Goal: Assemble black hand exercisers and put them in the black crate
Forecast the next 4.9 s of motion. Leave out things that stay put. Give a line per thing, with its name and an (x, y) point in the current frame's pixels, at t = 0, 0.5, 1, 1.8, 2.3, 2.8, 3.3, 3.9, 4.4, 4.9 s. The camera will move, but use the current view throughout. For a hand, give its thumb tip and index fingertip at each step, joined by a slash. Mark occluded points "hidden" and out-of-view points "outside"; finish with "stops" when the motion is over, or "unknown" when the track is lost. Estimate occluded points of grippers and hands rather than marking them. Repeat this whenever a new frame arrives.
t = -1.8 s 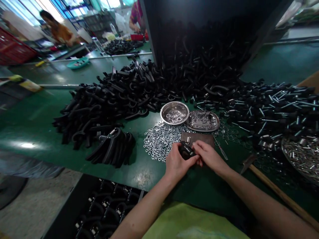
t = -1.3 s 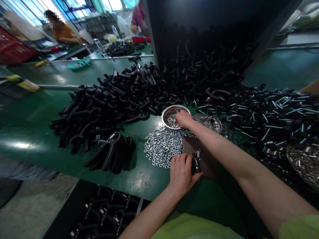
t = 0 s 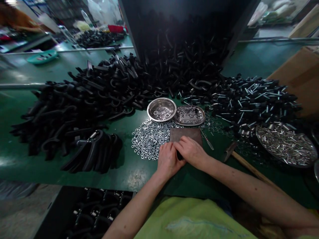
black hand exerciser with spring: (179, 154) (183, 152) (175, 143) (180, 149) (187, 154) (186, 151) (186, 151) (185, 145) (204, 162) (199, 161)
wooden-handled hammer: (254, 171) (254, 171) (254, 171) (254, 171) (253, 170) (251, 168) (237, 165) (244, 163) (269, 179) (269, 179)
left hand: (183, 158)/(179, 150) (186, 160)/(183, 144) (177, 145)/(175, 140) (181, 146)/(182, 142) (191, 163)/(188, 146) (190, 162)/(184, 148) (190, 162)/(184, 148) (196, 155)/(184, 144) (133, 114)/(132, 109) (128, 110)/(126, 107)
right hand: (179, 148)/(177, 148) (187, 124)/(186, 124) (191, 120)/(189, 120) (187, 144)/(189, 144) (204, 147)/(205, 145) (238, 161)/(233, 155) (218, 159)/(209, 155) (227, 159)/(227, 145) (199, 151)/(198, 150) (199, 149)/(195, 149)

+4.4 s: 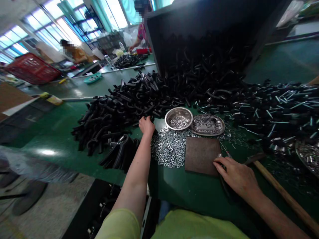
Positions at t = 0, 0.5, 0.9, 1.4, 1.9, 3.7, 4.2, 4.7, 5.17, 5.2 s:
black hand exerciser with spring: (224, 178) (218, 176) (213, 181) (208, 177) (201, 170) (200, 170) (200, 170) (204, 169) stops
black hooked plastic handle: hidden (144, 118) (194, 162) (195, 167) (192, 171) (191, 170) (191, 170) (195, 156) stops
left hand: (153, 122)/(152, 117) (149, 118)/(148, 116) (216, 178)/(203, 163) (217, 179)/(205, 159) (213, 185)/(197, 156) (175, 119)/(175, 117) (192, 151)/(192, 151) (200, 165)/(199, 165) stops
right hand: (217, 164)/(216, 162) (218, 162)/(213, 161) (217, 164)/(212, 165) (218, 175)/(214, 169) (203, 168)/(203, 170) (176, 124)/(176, 120) (177, 124)/(179, 122) (193, 131)/(190, 131) (200, 150)/(200, 153) (200, 151)/(200, 154)

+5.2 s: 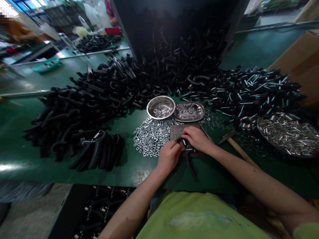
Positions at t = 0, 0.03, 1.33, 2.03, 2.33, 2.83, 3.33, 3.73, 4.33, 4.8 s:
black hand exerciser with spring: (187, 153) (187, 153) (186, 152) (185, 150) (184, 146) (187, 147) (187, 147) (187, 147) (189, 149) (191, 150)
wooden-handled hammer: (245, 156) (245, 156) (232, 170) (236, 170) (247, 166) hidden hidden hidden (233, 141) (233, 141)
black hooked plastic handle: (179, 141) (179, 141) (177, 146) (177, 144) (189, 151) (192, 154) stops
left hand: (182, 149)/(182, 150) (182, 149)/(182, 151) (176, 159)/(181, 147) (179, 158)/(181, 146) (189, 160)/(187, 149) (180, 132)/(181, 127) (182, 113)/(183, 114) (184, 116)/(186, 115) (188, 142)/(185, 138) (190, 146)/(189, 141)
right hand: (183, 136)/(183, 138) (183, 136)/(183, 139) (227, 159)/(222, 150) (230, 165)/(225, 151) (234, 155)/(232, 148) (185, 116)/(183, 119) (194, 116)/(190, 116) (196, 123)/(194, 122) (191, 135)/(191, 136) (191, 136)/(190, 135)

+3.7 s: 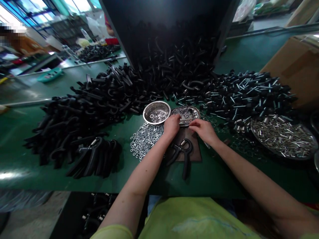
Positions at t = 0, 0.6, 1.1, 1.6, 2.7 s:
wooden-handled hammer: hidden (225, 145) (225, 145) (247, 170) (236, 159)
left hand: (178, 120)/(181, 119) (182, 147)/(180, 142) (184, 151)/(184, 145) (184, 150)/(182, 150) (178, 158)/(176, 153)
right hand: (190, 127)/(188, 126) (186, 139)/(185, 140) (186, 140)/(184, 139) (239, 165)/(244, 164) (221, 161)/(211, 143)

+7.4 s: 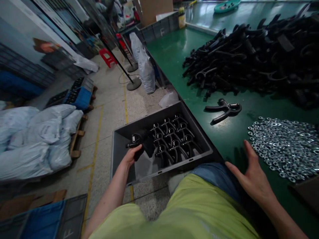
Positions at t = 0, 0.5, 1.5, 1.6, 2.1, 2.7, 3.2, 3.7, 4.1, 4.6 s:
stack of black hand exercisers: (141, 144) (147, 151) hidden hidden hidden hidden hidden hidden hidden hidden
left hand: (143, 146)/(143, 145) (148, 150)/(150, 154) (188, 114)/(184, 114) (243, 108)/(236, 107) outside outside outside unknown
right hand: (228, 162)/(247, 142) (223, 160)/(239, 142) (244, 173)/(241, 158) (260, 183)/(254, 168) outside unknown

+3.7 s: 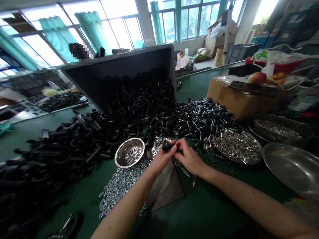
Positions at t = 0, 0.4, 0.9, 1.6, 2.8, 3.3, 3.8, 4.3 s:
black plastic handle: (167, 147) (143, 189) (140, 202) (101, 223) (139, 228) (157, 225) (165, 218) (154, 217)
metal spring with adjusting screw: hidden hidden hidden hidden (157, 213) (162, 202) (164, 206) (156, 195)
left hand: (175, 146)/(177, 142) (150, 181)/(150, 179) (148, 196)/(148, 193) (116, 212)/(116, 206) (155, 221)/(157, 214) (167, 214)/(165, 213) (177, 224)/(172, 218) (157, 204)/(163, 206)
right hand: (175, 151)/(173, 144) (193, 142)/(193, 132) (177, 144)/(177, 132) (199, 141)/(200, 144) (155, 214)/(157, 206) (157, 210)/(157, 204) (162, 200)/(161, 197) (173, 168)/(174, 168)

